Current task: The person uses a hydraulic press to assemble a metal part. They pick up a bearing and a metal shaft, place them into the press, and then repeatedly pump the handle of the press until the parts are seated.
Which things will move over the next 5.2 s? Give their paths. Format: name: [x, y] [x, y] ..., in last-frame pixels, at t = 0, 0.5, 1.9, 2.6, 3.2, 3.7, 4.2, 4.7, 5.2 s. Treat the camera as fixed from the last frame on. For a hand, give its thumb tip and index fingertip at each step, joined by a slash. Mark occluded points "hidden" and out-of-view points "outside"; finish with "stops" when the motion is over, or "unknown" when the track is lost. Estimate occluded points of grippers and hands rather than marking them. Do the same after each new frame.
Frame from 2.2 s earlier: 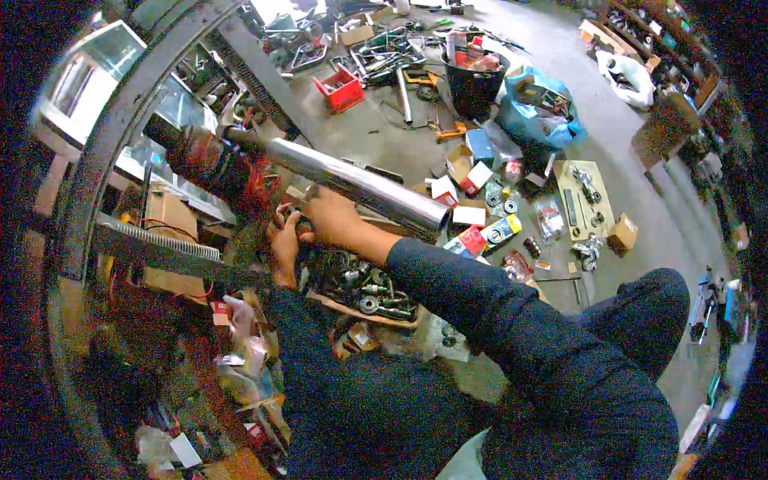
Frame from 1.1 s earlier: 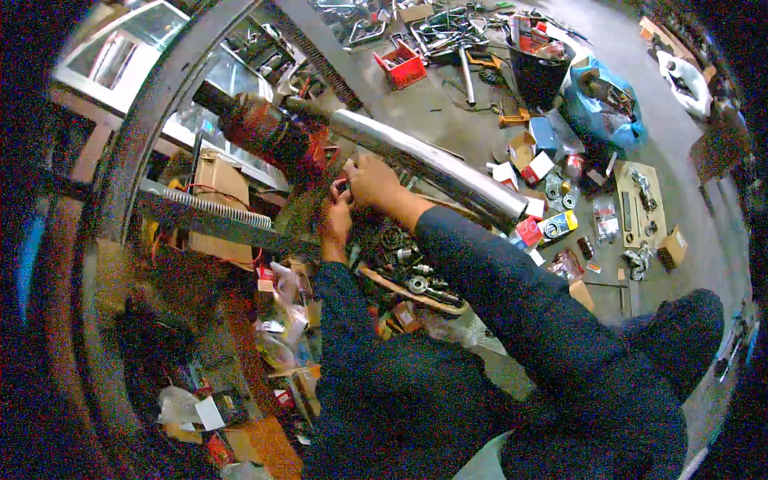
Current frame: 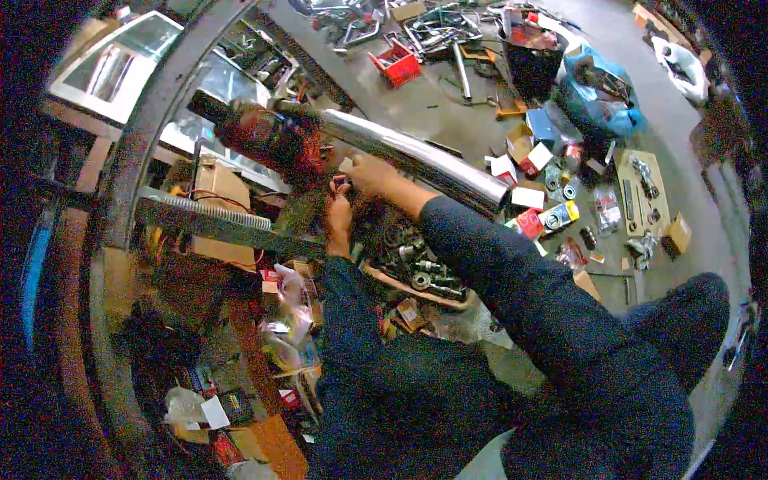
chrome press handle: [416, 154] [416, 154] [416, 154] [416, 154] [416, 154] [288, 81] [287, 76] [233, 81] [276, 56]
short steel camshaft with bearing: [342, 186] [348, 191] [351, 190] [350, 192] [349, 194] [355, 187] [357, 183] [357, 191] [387, 176]
left hand: [352, 188]/[349, 181] [359, 188]/[347, 189] [350, 185]/[346, 188] [353, 185]/[353, 180] [358, 179]/[357, 172] [357, 185]/[356, 177] [352, 189]/[351, 180] [364, 179]/[362, 169] [360, 192]/[354, 176]
right hand: [356, 188]/[359, 172] [365, 194]/[368, 177] [356, 151]/[364, 143] [339, 163]/[343, 174] [324, 165]/[338, 157] [361, 87]/[385, 54] [364, 105]/[375, 72] [271, 41]/[286, 6] [307, 52]/[311, 27]

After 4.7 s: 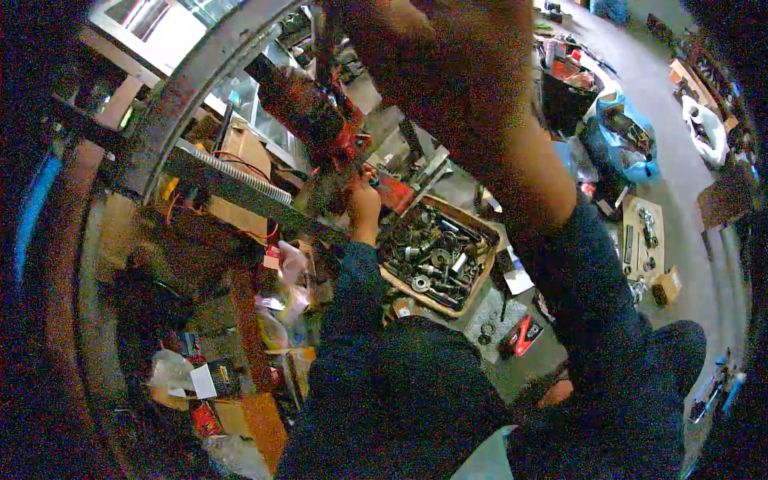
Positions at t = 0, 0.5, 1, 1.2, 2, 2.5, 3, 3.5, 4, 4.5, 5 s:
chrome press handle: [326, 24] [354, 17] [343, 9] [438, 186] [322, 25] [336, 38] [309, 30] [337, 52] [437, 146] [475, 190] [481, 204]
short steel camshaft with bearing: [368, 178] [399, 168] [390, 171] [386, 172] [372, 175] [400, 169] [369, 175] [376, 173] [387, 172] [375, 176] [449, 261]
left hand: [378, 167]/[378, 156] [371, 179]/[368, 162] [383, 184]/[383, 168] [386, 179]/[387, 164] [377, 175]/[374, 156] [396, 171]/[395, 158] [374, 180]/[370, 165] [373, 177]/[371, 162] [371, 176]/[372, 163] [375, 176]/[380, 165] [429, 253]/[423, 247]
right hand: outside [397, 23]/outside [398, 89]/[409, 64] [456, 244]/[461, 232] [412, 9]/outside outside [366, 15]/outside [351, 11]/outside [374, 7]/outside [479, 226]/[507, 185] [458, 256]/[439, 257]

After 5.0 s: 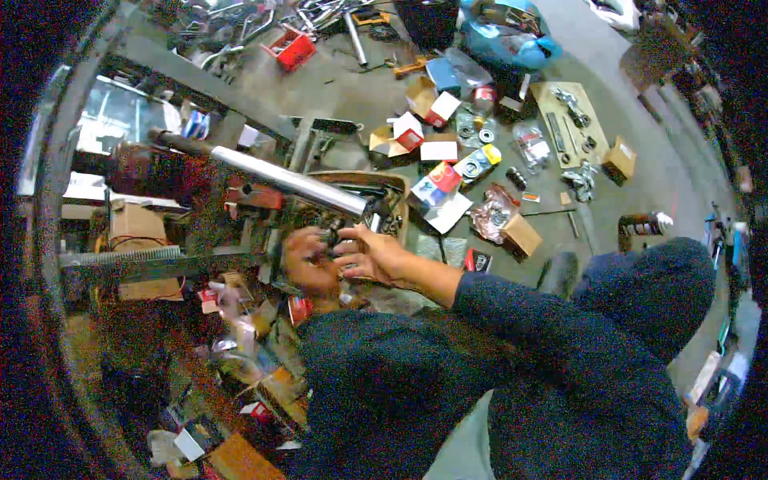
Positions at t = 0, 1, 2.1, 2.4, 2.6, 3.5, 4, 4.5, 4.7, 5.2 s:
short steel camshaft with bearing: [332, 240] hidden [534, 258] [549, 190] [542, 179] [551, 177] stops
small brown cardboard box: [521, 234] [521, 234] [521, 234] [521, 234] [521, 234] [504, 203] [492, 205] [486, 211] stops
left hand: [314, 240]/[307, 236] [324, 202]/[317, 206] [423, 282]/[421, 279] [360, 300]/[352, 301] [369, 283]/[357, 277] [485, 183]/[509, 186] [495, 199]/[491, 199] [505, 211]/[476, 199] [509, 213]/[482, 196] [499, 195]/[482, 188]
right hand: [350, 227]/[335, 236] [460, 234]/[464, 227] [519, 252]/[520, 260] [544, 197]/[552, 192] [540, 187]/[551, 178] [528, 202]/[506, 176] [515, 211]/[507, 197] [511, 230]/[510, 212] [515, 225]/[516, 202] [520, 197]/[515, 181]

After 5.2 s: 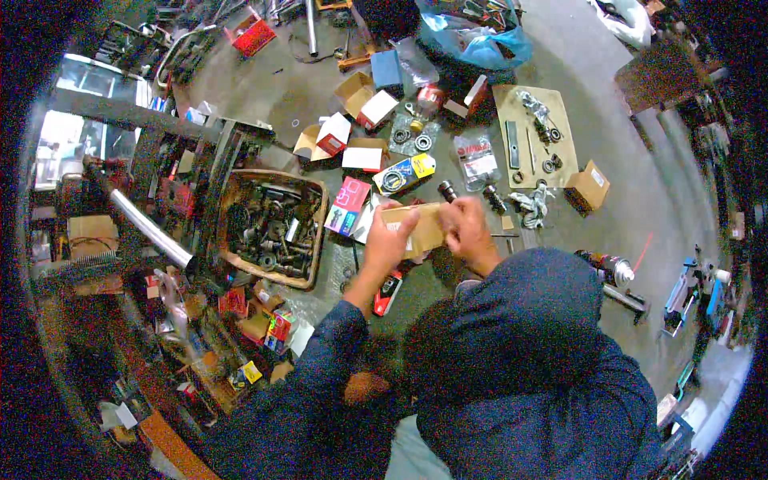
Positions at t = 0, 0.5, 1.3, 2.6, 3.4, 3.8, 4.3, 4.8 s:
small brown cardboard box: [415, 228] [413, 199] [340, 118] stops
clear plastic wrapper bag: hidden [445, 231] [436, 222] [389, 205] [400, 236] [437, 218] [466, 243] [466, 243]
short steel camshaft with bearing: hidden [451, 229] [435, 227] [389, 208] [398, 239] [400, 236] [374, 214] [357, 182]
left hand: [417, 218]/[404, 206] [418, 203]/[400, 183] [420, 206]/[440, 207] [386, 221]/[388, 211] [389, 219]/[407, 214] [394, 223]/[411, 222] [361, 203]/[382, 202] [344, 173]/[366, 162]
right hand: [447, 221]/[443, 203] [461, 214]/[450, 211] [449, 205]/[449, 192] [403, 216]/[403, 200] [413, 232]/[418, 221] [459, 167]/[455, 172] [432, 199]/[430, 189] [371, 196]/[342, 155]

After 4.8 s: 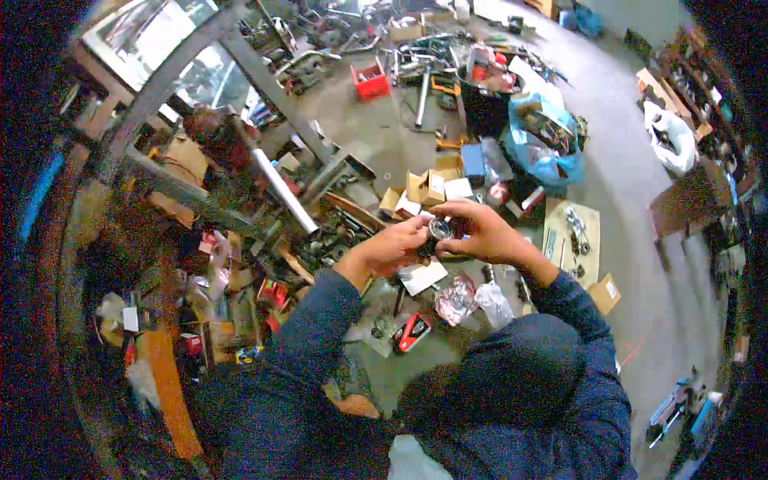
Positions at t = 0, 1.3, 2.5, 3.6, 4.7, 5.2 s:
short steel camshaft with bearing: [436, 234] [273, 183] [275, 178] stops
left hand: [430, 224]/[443, 224] [279, 186]/[275, 184] [280, 175]/[277, 171] [288, 184]/[280, 172] [288, 182]/[279, 166] [291, 195]/[280, 171]
right hand: [444, 245]/[435, 212] [312, 166]/[311, 159] [315, 170]/[313, 161] [306, 181]/[306, 178] [314, 167]/[312, 169] [336, 166]/[341, 160]

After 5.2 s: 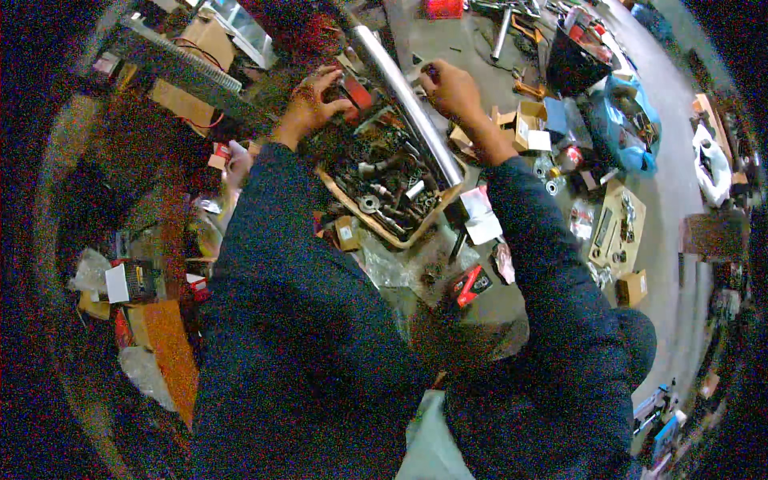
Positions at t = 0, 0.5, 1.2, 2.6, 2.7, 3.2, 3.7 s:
chrome press handle: [406, 102] [406, 102] [406, 102] [406, 102] [406, 102] [406, 102] [417, 70]
short steel camshaft with bearing: [332, 86] [332, 80] [339, 79] [342, 82] [343, 84] [345, 76] [343, 75]
left hand: [347, 104]/[336, 73] [336, 94]/[331, 73] [330, 130]/[330, 118] [322, 82]/[321, 78] [326, 82]/[325, 78] [327, 77]/[327, 73] [340, 75]/[344, 73]
right hand: [418, 80]/[422, 74] [452, 189]/[453, 186] [449, 249]/[454, 248] [308, 44]/[310, 51] [307, 42]/[315, 41] [301, 46]/[312, 41] [399, 106]/[421, 54]

